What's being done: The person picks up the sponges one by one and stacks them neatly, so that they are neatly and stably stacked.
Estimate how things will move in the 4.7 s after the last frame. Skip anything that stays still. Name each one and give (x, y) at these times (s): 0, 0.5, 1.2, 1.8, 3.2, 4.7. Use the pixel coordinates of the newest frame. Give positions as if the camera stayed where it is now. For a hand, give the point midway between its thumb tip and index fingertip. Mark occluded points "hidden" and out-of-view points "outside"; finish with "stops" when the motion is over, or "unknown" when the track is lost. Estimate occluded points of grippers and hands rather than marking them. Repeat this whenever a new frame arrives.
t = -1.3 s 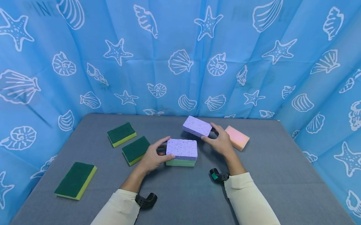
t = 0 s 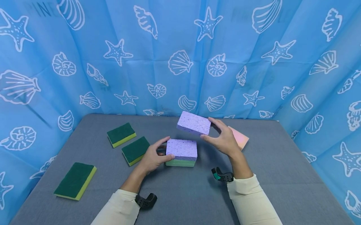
purple sponge: (193, 124) (192, 125) (187, 129) (185, 134) (182, 143) (182, 145)
right hand: (208, 127) (206, 129) (202, 131) (200, 135) (195, 142) (196, 146)

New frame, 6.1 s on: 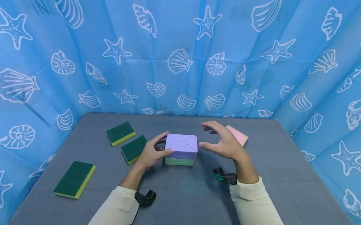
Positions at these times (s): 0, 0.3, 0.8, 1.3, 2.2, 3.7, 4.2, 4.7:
right hand: (203, 135) (213, 129) (236, 124) (253, 120) (253, 127) (244, 140) (245, 138) (245, 135)

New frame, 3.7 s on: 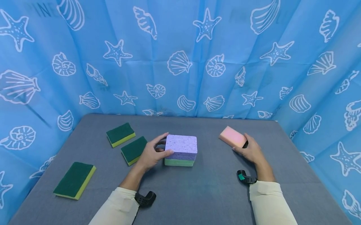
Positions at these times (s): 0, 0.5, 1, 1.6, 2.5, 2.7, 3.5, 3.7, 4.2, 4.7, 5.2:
pink sponge: (233, 137) (234, 136) (234, 132) (231, 127) (225, 127) (223, 128) (209, 132) (205, 132) (197, 133) (188, 134) (183, 139)
right hand: (243, 141) (244, 138) (244, 136) (243, 130) (237, 130) (236, 130) (222, 134) (217, 134) (208, 135) (200, 135) (194, 138)

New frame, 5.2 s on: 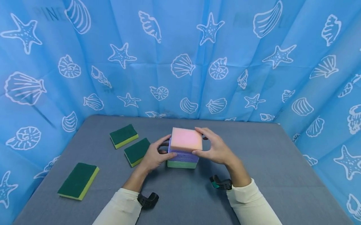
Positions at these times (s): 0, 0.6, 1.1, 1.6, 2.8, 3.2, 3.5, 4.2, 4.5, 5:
left hand: (177, 144) (177, 144) (177, 144) (177, 144) (157, 143) (136, 145) (119, 149) (73, 168) (66, 176) (71, 190)

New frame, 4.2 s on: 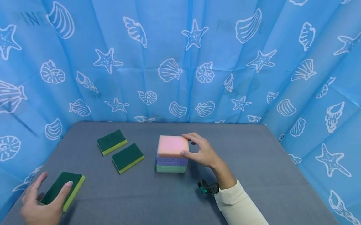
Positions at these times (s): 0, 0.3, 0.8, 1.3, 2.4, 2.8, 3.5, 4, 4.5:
green and yellow scouring sponge: (62, 190) (62, 190) (64, 189) (65, 189) (82, 173) (89, 169) (111, 159) (125, 154) (140, 146)
left hand: (56, 177) (49, 186) (54, 200) (53, 205) (69, 185) (74, 178) (99, 163) (114, 156) (130, 148)

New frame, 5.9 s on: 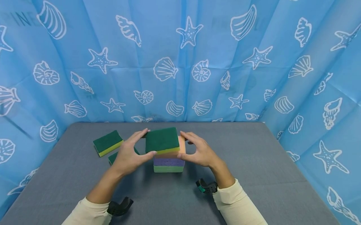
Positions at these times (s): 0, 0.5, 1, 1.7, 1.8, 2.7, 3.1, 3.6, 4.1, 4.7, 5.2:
green and yellow scouring sponge: (162, 141) (169, 141) stops
left hand: (155, 141) (162, 139) stops
right hand: (182, 144) (183, 142) (185, 141) (187, 136) (187, 136) (182, 137) stops

